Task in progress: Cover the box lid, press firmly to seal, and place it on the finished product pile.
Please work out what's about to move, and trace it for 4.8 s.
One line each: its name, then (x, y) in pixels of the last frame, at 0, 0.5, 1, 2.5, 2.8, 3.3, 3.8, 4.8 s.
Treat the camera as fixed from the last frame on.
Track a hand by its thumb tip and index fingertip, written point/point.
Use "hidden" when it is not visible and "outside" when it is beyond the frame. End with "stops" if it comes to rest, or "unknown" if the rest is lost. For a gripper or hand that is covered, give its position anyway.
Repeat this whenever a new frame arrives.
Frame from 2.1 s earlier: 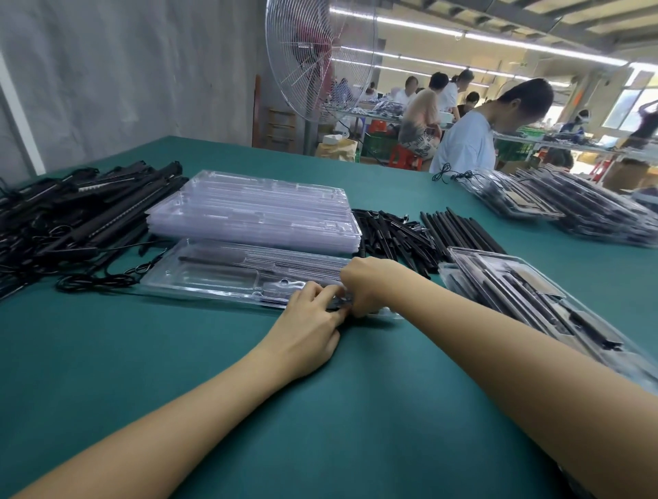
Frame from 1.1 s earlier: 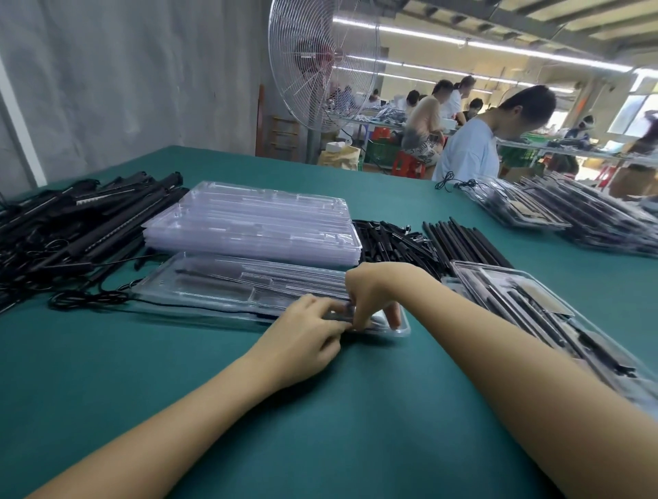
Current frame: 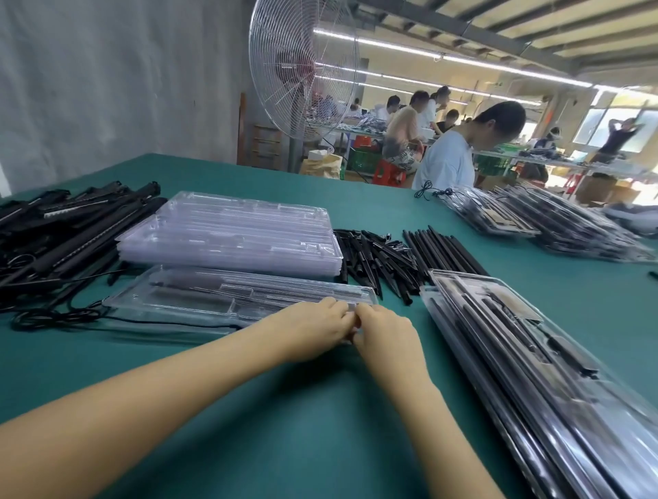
clear plastic clamshell box with black lamp parts: (245, 305) (246, 305) (244, 304) (258, 305) (260, 311) (252, 306) (245, 307) (242, 310)
empty clear plastic clamshell box: hidden hidden hidden (258, 274) (257, 272) (266, 238) stops
left hand: (338, 320)/(349, 313) (332, 309)/(341, 313) (328, 297)/(344, 302) (341, 248)/(343, 250) (295, 264)/(295, 253) (268, 219)/(292, 207) (274, 272)/(276, 267) (328, 286)/(313, 283)
right hand: (352, 322)/(357, 318) (354, 350)/(353, 336) (369, 319)/(364, 327) (361, 331)/(359, 329) (343, 324)/(352, 328) (316, 319)/(313, 305) (333, 282)/(342, 282) (370, 288)/(373, 291)

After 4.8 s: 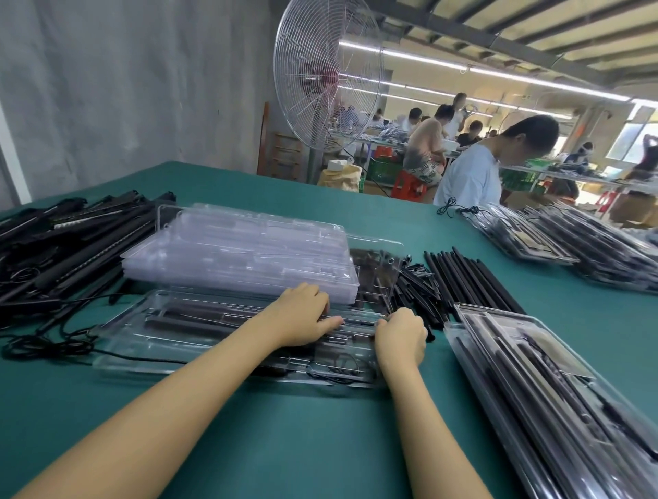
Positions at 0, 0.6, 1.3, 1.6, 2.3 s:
left hand: (342, 316)/(325, 310) (347, 316)/(325, 309) (348, 317)/(337, 312) (346, 314)/(340, 298) (352, 324)/(339, 309)
right hand: (387, 319)/(391, 322) (381, 317)/(395, 331) (393, 314)/(398, 330) (392, 303)/(400, 329) (389, 308)/(401, 328)

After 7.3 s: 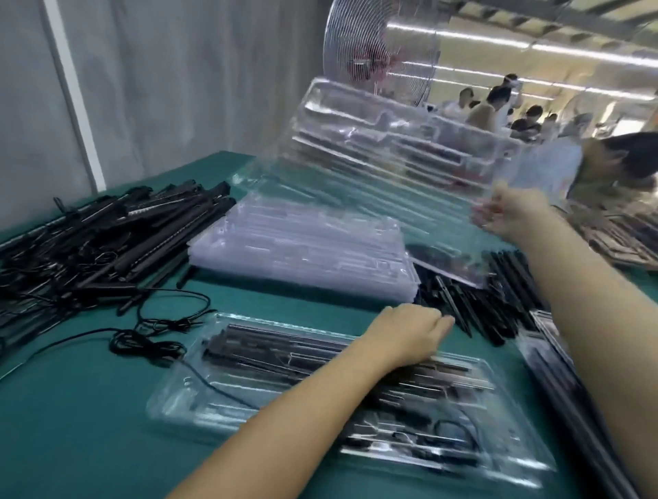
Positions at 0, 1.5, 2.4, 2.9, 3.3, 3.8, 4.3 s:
clear plastic clamshell box with black lamp parts: (344, 396) (338, 392) (338, 387) (334, 384) (339, 377) (339, 375) (334, 376)
empty clear plastic clamshell box: (380, 180) (311, 250) stops
black cable with inline controller: (396, 420) (342, 423) (342, 424) (349, 419) (347, 414) stops
left hand: (451, 315)/(428, 336) (420, 375)/(422, 348) (332, 368)/(344, 380) (353, 375)/(404, 378) (315, 331)/(338, 338) (312, 385)/(332, 347) (313, 362)/(315, 382)
right hand: (495, 184)/(486, 194) (403, 473)/(396, 407) (418, 433)/(411, 436) (409, 406)/(405, 386) (388, 403)/(393, 377) (399, 406)/(401, 383) (459, 416)/(443, 393)

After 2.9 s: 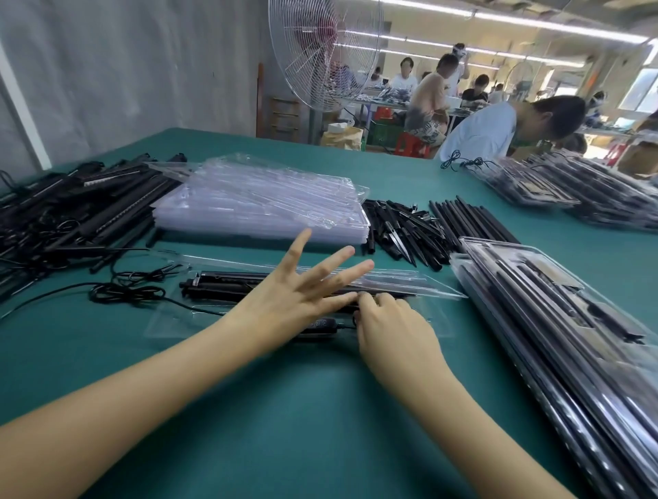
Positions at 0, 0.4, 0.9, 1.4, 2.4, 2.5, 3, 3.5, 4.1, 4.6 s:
clear plastic clamshell box with black lamp parts: (298, 300) (303, 296) (303, 297) (298, 297) (303, 302) (304, 302) (301, 299) (300, 301) (295, 302) (284, 300)
left hand: (312, 285)/(355, 290) (279, 260)/(298, 262) (282, 310)/(295, 275) (279, 287)/(283, 304) (324, 276)/(348, 267) (324, 279)/(348, 271) (322, 301)/(347, 293) (321, 319)/(332, 319) (313, 341)/(340, 315) (304, 340)/(337, 312)
right hand: (360, 309)/(358, 298) (344, 311)/(349, 296) (353, 312)/(355, 300) (400, 314)/(389, 302) (399, 346)/(359, 305) (398, 342)/(362, 298) (387, 341)/(365, 313) (398, 349)/(373, 303) (402, 343)/(400, 343) (416, 303)/(436, 313)

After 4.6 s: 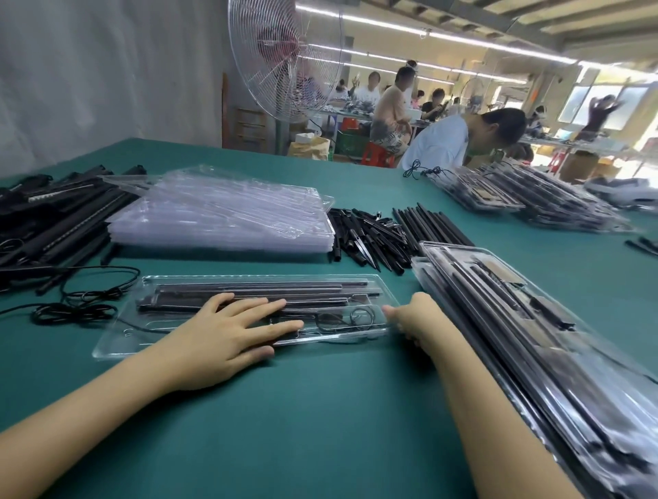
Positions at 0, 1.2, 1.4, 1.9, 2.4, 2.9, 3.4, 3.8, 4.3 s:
clear plastic clamshell box with black lamp parts: (250, 311) (231, 300) (227, 298) (221, 297) (233, 289) (234, 283) stops
black cable with inline controller: hidden hidden hidden hidden (239, 314) (224, 303) stops
left hand: (269, 350)/(302, 320) (238, 340)/(275, 311) (232, 335)/(272, 307) (222, 322)/(268, 299) (232, 316)/(260, 287) (350, 304)/(350, 310) (352, 305)/(353, 306) (351, 306)/(350, 304) (354, 309)/(355, 309)
right hand: (380, 307)/(399, 314) (365, 310)/(369, 302) (371, 316)/(371, 313) (357, 311)/(366, 310) (349, 311)/(353, 309) (344, 308)/(351, 305) (350, 302)/(350, 298) (349, 309)/(354, 301) (352, 304)/(356, 294)

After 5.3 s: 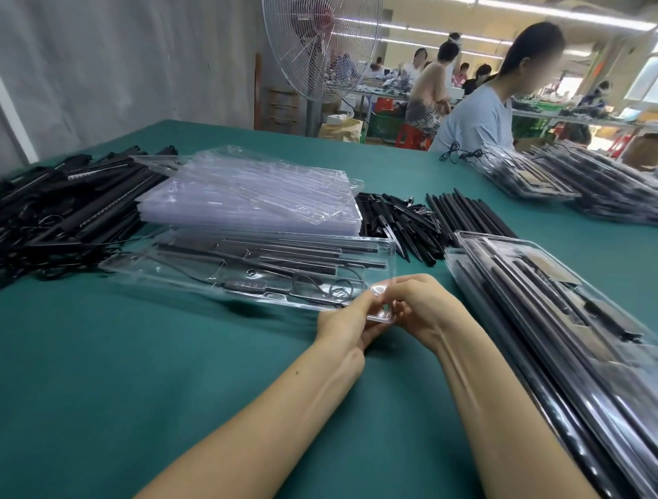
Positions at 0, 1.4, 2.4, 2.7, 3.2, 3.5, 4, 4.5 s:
clear plastic clamshell box with black lamp parts: (262, 272) (291, 269) (318, 259) (325, 263) (329, 255) (327, 259) (321, 261) (323, 253)
black cable with inline controller: (246, 287) (295, 294) (320, 290) (322, 294) (325, 290) (325, 292) stops
left hand: (384, 299)/(379, 300) (304, 281)/(297, 277) (328, 267)/(317, 267) (327, 267)/(321, 273) (335, 266)/(323, 264) (333, 267)/(319, 266) (330, 268)/(321, 268) (320, 261)/(322, 264)
right hand: (378, 305)/(368, 297) (368, 269)/(361, 270) (311, 268)/(314, 270) (312, 275)/(322, 276) (319, 263)/(325, 267) (317, 267)/(325, 270) (313, 273)/(322, 277) (310, 271)/(317, 270)

